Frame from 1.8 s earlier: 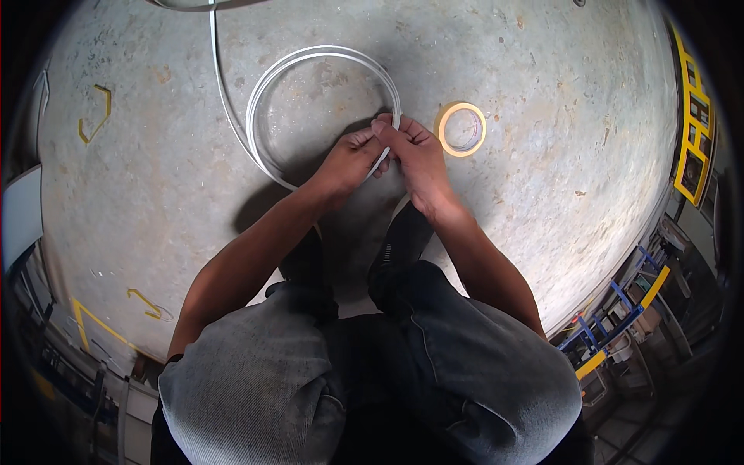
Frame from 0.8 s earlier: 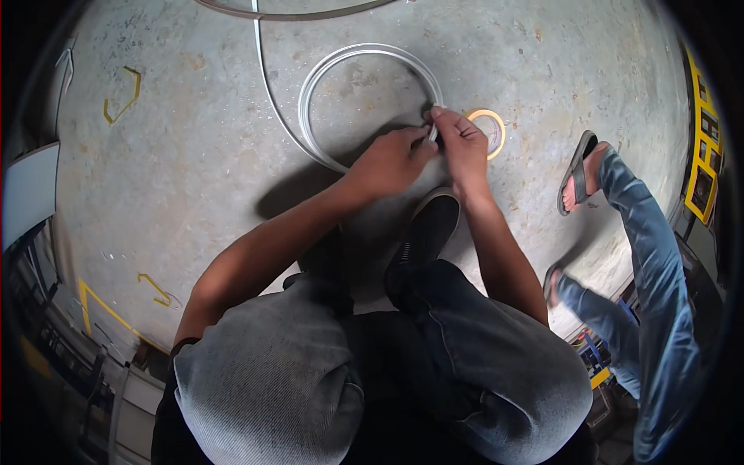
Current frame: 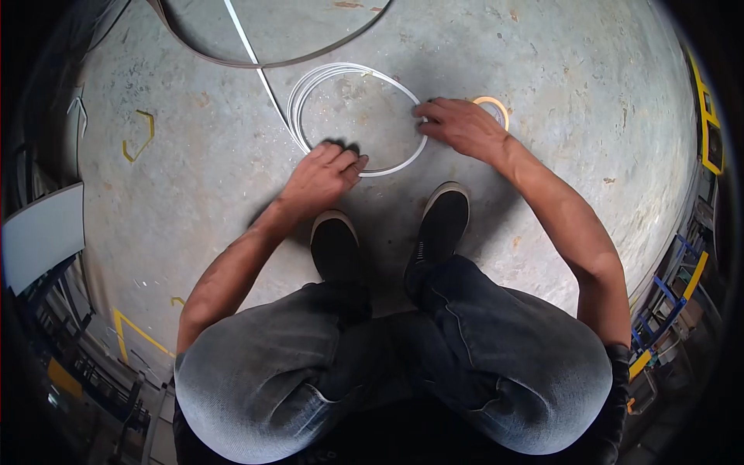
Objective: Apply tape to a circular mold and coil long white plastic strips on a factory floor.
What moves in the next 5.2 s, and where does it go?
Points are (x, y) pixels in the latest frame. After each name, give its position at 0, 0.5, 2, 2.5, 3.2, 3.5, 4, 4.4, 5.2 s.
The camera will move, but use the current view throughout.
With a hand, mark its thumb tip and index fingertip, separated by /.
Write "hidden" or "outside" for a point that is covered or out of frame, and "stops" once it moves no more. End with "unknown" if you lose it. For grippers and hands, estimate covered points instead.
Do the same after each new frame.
white plastic strip coil: (359, 120) (394, 121) (364, 115) (368, 113) (358, 109) (352, 110) (384, 126) (363, 127) (367, 125)
left hand: (347, 180)/(362, 161) (365, 189)/(382, 173) (379, 179)/(382, 160) (315, 174)/(331, 160) (338, 170)/(349, 164) (375, 170)/(378, 165) (366, 185)/(380, 172) (389, 183)/(397, 159) (408, 180)/(415, 147)
right hand: (433, 137)/(418, 130) (440, 174)/(433, 169) (403, 149)/(380, 126) (394, 177)/(383, 158) (433, 126)/(413, 119) (404, 132)/(421, 108) (421, 88)/(412, 80) (406, 121)/(411, 90) (370, 74)/(359, 71)

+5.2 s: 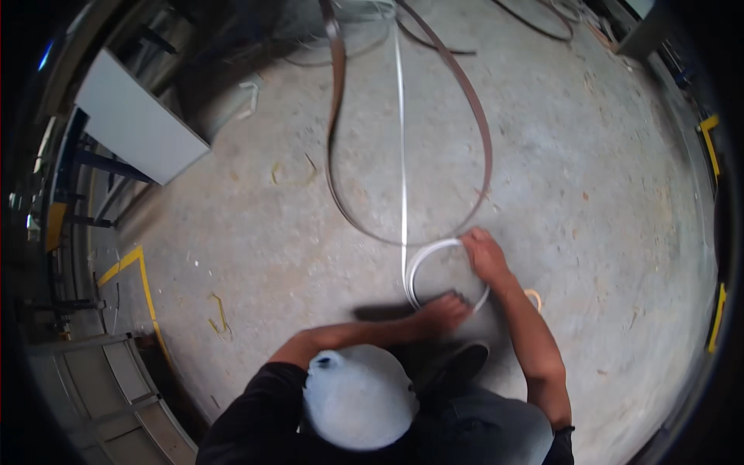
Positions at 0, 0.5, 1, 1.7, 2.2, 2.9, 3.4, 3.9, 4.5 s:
white plastic strip coil: (449, 279) (462, 284) (467, 280) (460, 282) (450, 254) (449, 262) (432, 255) (429, 272) (448, 268)
long brown plastic strip: (413, 243) (413, 243) (413, 243) (561, 185) (518, 241) stops
left hand: (456, 328)/(471, 307) (423, 314)/(438, 311) (429, 306)/(426, 295) (552, 165)/(543, 179) (406, 291)/(422, 275) (403, 286)/(418, 279) (407, 294)/(414, 290) (389, 303)/(402, 296) (406, 317)/(429, 303)
right hand: (468, 247)/(462, 241) (467, 253)/(462, 241) (453, 326)/(455, 317) (444, 322)/(445, 319) (472, 297)/(472, 296) (467, 303)/(465, 303) (450, 310)/(445, 295) (471, 309)/(462, 300) (467, 317)/(460, 312)

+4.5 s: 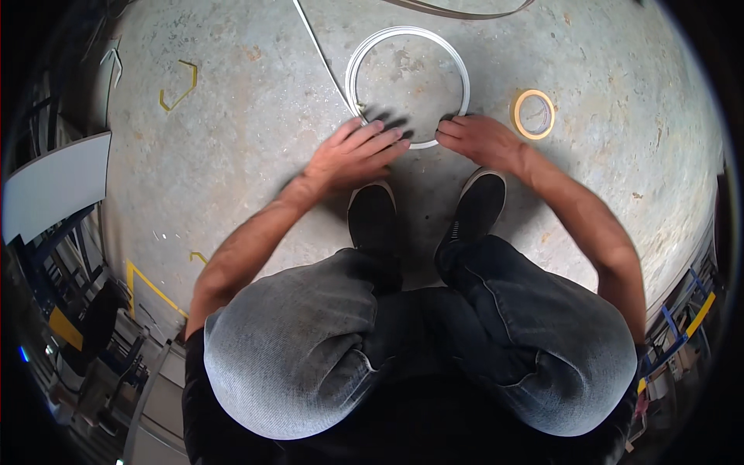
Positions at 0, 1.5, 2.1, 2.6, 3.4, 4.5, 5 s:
white plastic strip coil: (408, 87) (399, 104) (383, 114) (396, 95) (409, 91) (392, 109) (379, 102)
left hand: (381, 168)/(400, 140) (424, 162)/(425, 154) (397, 169)/(402, 158) (352, 144)/(365, 132) (355, 132)/(371, 122) (411, 163)/(412, 136) (347, 158)/(357, 149)
right hand: (460, 143)/(448, 138) (449, 146)/(440, 137) (445, 133)/(435, 126) (450, 144)/(446, 141) (449, 151)/(443, 149) (436, 155)/(422, 146) (444, 130)/(438, 125)

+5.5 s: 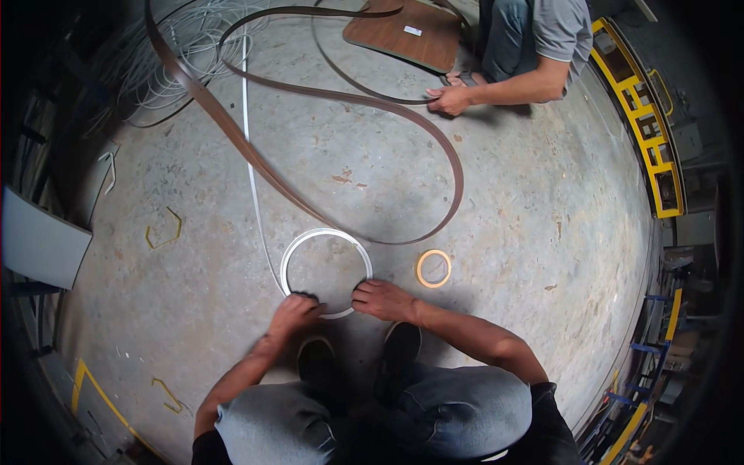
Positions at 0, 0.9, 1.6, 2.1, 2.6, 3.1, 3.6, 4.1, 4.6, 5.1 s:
left hand: (321, 319)/(325, 308) (292, 311)/(305, 297) (323, 320)/(330, 311) (343, 318)/(345, 314) (304, 311)/(313, 305) (314, 309)/(315, 302) (355, 310)/(352, 307) (347, 322)/(345, 313) (314, 320)/(323, 300) (299, 309)/(304, 294)
right hand: (367, 308)/(362, 305) (368, 309)/(365, 306) (371, 310)/(368, 309) (365, 313)/(359, 309) (367, 300)/(364, 297) (373, 297)/(362, 291) (370, 299)/(358, 296) (374, 302)/(360, 298) (360, 303)/(348, 297) (360, 294)/(350, 291)

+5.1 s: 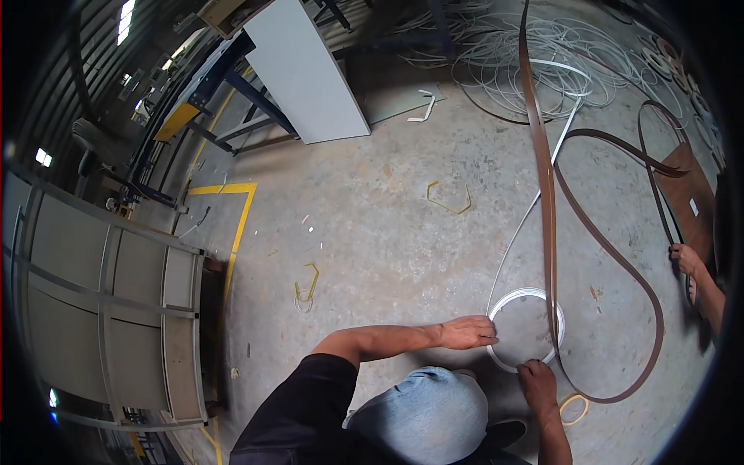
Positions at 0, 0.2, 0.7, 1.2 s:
white plastic strip coil: (525, 330) (528, 331) (521, 335) (510, 334)
left hand: (481, 345)/(496, 340) (486, 362)/(498, 356) (477, 352)/(484, 347) (466, 349)/(479, 339)

